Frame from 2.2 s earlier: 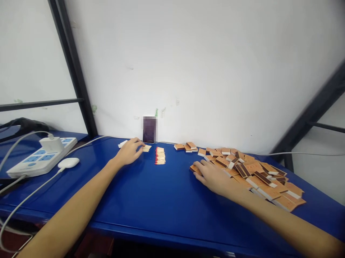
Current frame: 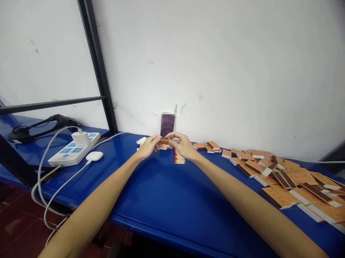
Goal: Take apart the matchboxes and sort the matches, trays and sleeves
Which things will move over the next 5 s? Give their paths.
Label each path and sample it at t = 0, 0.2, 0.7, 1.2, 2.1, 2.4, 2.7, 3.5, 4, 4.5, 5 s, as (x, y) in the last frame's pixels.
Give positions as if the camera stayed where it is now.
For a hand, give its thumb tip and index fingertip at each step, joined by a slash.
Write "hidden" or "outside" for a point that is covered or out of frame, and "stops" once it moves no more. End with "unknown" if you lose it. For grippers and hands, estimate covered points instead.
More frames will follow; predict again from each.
orange matchbox sleeve: (164, 141) (166, 143) (164, 148) (168, 148) (202, 141) (210, 156) (212, 153) stops
white matchbox tray: hidden hidden (158, 148) (160, 148) (162, 145) (162, 146) (163, 146) (159, 140) (149, 140) (147, 141) (145, 142)
orange matchbox sleeve: hidden hidden hidden hidden hidden hidden hidden (237, 158) (236, 157) (213, 152) (187, 152)
white matchbox tray: hidden hidden hidden hidden hidden hidden hidden (232, 160) (232, 160) (207, 154) (195, 153)
left hand: (162, 136)/(163, 142) (164, 140)/(165, 143) (157, 152)/(160, 145) (158, 151)/(159, 146) (158, 148)/(159, 143) (158, 148)/(159, 143) (158, 148)/(159, 143) (155, 144)/(155, 140) (149, 143)/(144, 139) (149, 145)/(149, 141) (185, 158)/(188, 141)
right hand: (168, 140)/(165, 139) (169, 145)/(166, 142) (167, 151)/(163, 145) (170, 151)/(167, 145) (201, 145)/(201, 143) (214, 159)/(211, 154) (220, 153)/(213, 144) (244, 160)/(234, 158) (236, 158)/(233, 153) (211, 154)/(212, 148) (192, 145)/(196, 149)

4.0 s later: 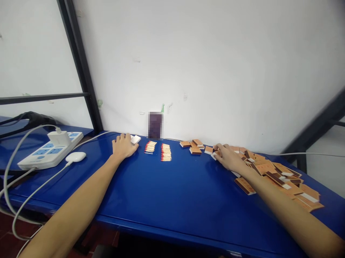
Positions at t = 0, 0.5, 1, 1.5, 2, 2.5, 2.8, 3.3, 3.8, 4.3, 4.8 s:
orange matchbox sleeve: (217, 153) (196, 149) (172, 150) (165, 146) (162, 146) (165, 145) (162, 140) (169, 139) (167, 145) (153, 146) (151, 151)
white matchbox tray: (213, 156) (191, 151) (180, 150) (168, 150) (156, 150) (156, 147) (155, 145) (152, 146) (149, 146) (146, 146) (145, 150)
left hand: (136, 143)/(131, 138) (136, 145)/(137, 140) (170, 155)/(173, 139) (165, 151)/(171, 137) (164, 147)/(166, 142) (160, 143)/(152, 151) (158, 137)/(156, 151) (159, 144)/(157, 150) (164, 143)/(165, 146) (152, 152)/(153, 139) (147, 156)/(147, 149)
right hand: (216, 154)/(214, 150) (194, 151)/(196, 146) (176, 143)/(180, 147) (169, 143)/(161, 137) (167, 144)/(162, 144) (168, 147)/(162, 145) (168, 144)/(165, 143) (168, 142)/(169, 139) (165, 147)/(163, 145) (154, 150)/(151, 147) (152, 154)/(148, 149)

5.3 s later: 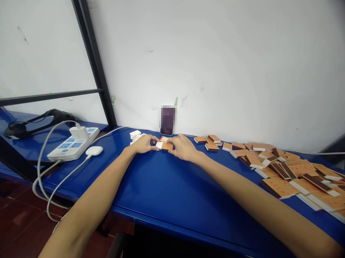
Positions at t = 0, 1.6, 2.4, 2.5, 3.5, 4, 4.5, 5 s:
orange matchbox sleeve: (168, 145) (225, 144) stops
white matchbox tray: (160, 145) (161, 139) (151, 136) (151, 135) (145, 136) (142, 137) stops
orange and brown matchbox: hidden (238, 153) (227, 149) (217, 159) (212, 155) (188, 148) (196, 161) hidden
left hand: (160, 149)/(160, 142) (160, 144)/(159, 138) (148, 137)/(146, 138) (149, 137)/(146, 139) (160, 135)/(160, 131) (185, 148)/(188, 145) (189, 163)/(192, 149) (187, 153)/(187, 152)
right hand: (170, 150)/(167, 145) (241, 159)/(238, 152) (222, 150)/(218, 145) (211, 151)/(210, 154) (212, 144)/(211, 149) (189, 139)/(186, 144) (198, 146)/(198, 154) unknown

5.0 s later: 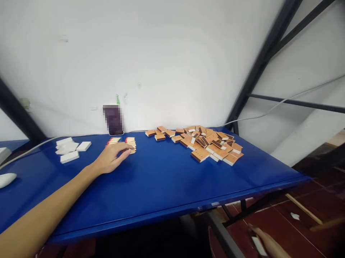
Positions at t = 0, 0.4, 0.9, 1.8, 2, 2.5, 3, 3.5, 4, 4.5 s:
orange matchbox sleeve: hidden hidden hidden (132, 153) (130, 154) (125, 147) (124, 152) (129, 155) (134, 153) (150, 149)
white matchbox tray: hidden hidden hidden hidden (124, 156) (117, 148) (118, 153) (123, 155) (125, 155) (125, 151)
bunch of red-tipped matches: hidden hidden hidden hidden hidden (123, 148) hidden hidden hidden (129, 157)
left hand: (130, 152)/(134, 150) (130, 154)/(132, 154) (130, 153)/(130, 156) (132, 161)/(136, 147) (134, 161)/(136, 148) (127, 153)/(130, 142) (124, 157)/(129, 152) (126, 160)/(129, 152) (126, 160)/(127, 152) (126, 157)/(126, 149)

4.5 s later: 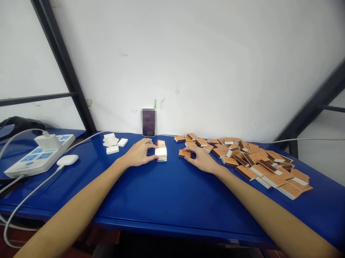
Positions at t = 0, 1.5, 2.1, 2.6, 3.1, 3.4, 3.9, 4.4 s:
orange matchbox sleeve: (185, 153) (191, 145) stops
white matchbox tray: (161, 151) (125, 139) stops
orange matchbox sleeve: hidden (231, 152) (180, 158) (168, 149) (164, 154) (165, 154) (165, 152) (165, 149)
left hand: (159, 157)/(159, 149) (147, 141)/(150, 140) (164, 154)/(169, 153) (165, 157)/(168, 137) (163, 145)/(154, 156) (163, 144)/(160, 157) (165, 148)/(170, 149) (166, 153)/(169, 148)
right hand: (186, 157)/(182, 151) (237, 156)/(225, 153) (180, 159)/(178, 154) (169, 147)/(175, 150) (169, 148)/(171, 150) (169, 150)/(169, 151) (170, 149)/(166, 149) (167, 148)/(164, 148)

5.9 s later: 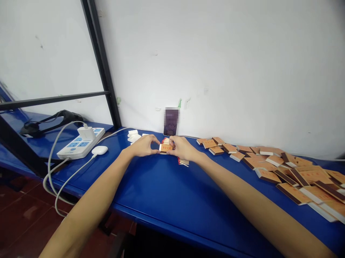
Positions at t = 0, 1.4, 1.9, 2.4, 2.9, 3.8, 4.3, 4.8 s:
orange matchbox sleeve: (167, 148) (183, 137) (211, 135) (206, 136) stops
white matchbox tray: (161, 148) (163, 150) (164, 148) (163, 148) (163, 142) (147, 137) stops
left hand: (160, 152)/(161, 145) (159, 153)/(160, 147) (160, 152)/(160, 146) (161, 152)/(160, 146) (160, 145)/(159, 140) (149, 140)/(143, 134) (153, 135)/(146, 133) (153, 137)/(149, 136)
right hand: (168, 153)/(173, 147) (185, 140)/(187, 136) (209, 134)/(212, 136) (194, 156)/(188, 153) (191, 154)/(190, 155) (239, 146)/(238, 138) (226, 152)/(229, 149) (224, 147)/(226, 142)

